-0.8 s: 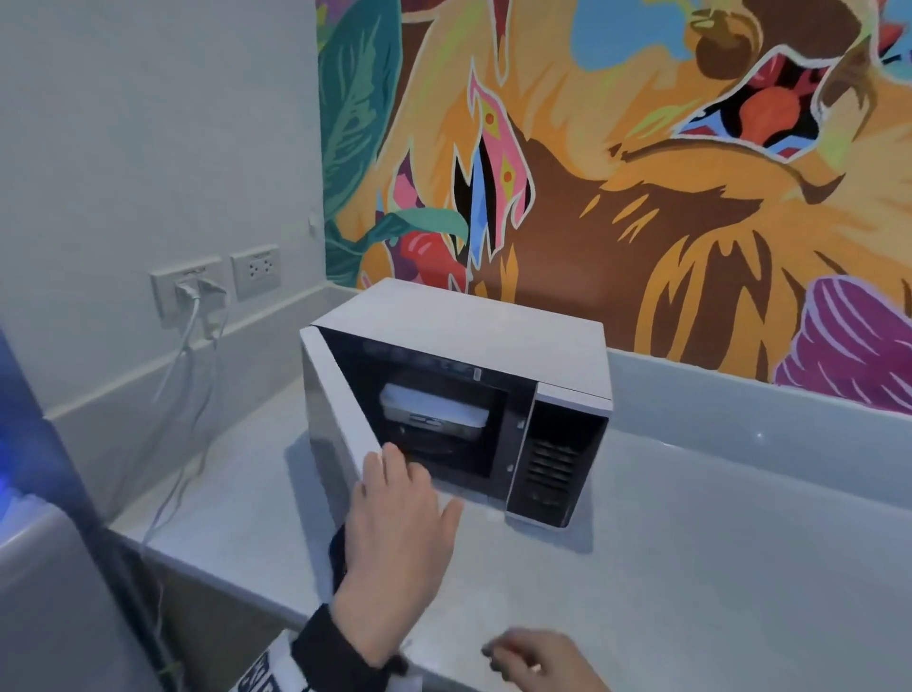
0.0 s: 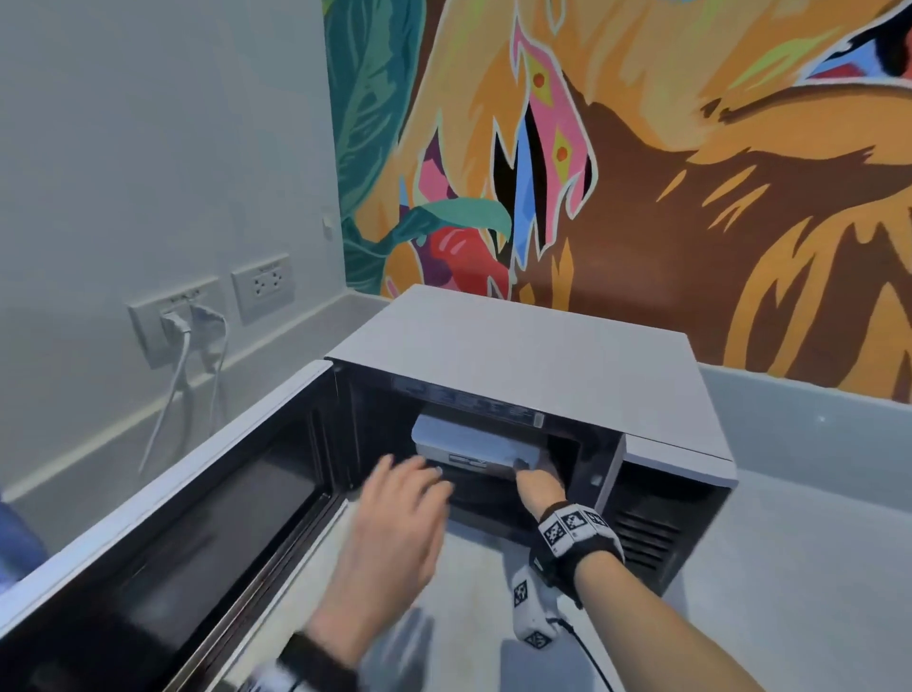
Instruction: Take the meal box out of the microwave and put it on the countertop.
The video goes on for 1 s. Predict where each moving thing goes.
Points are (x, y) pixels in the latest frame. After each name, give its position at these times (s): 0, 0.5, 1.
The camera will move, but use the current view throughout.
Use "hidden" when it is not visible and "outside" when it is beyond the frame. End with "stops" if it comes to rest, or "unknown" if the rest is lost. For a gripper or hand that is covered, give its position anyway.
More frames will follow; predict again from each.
white rectangular meal box: (477, 442) (471, 450) (464, 458)

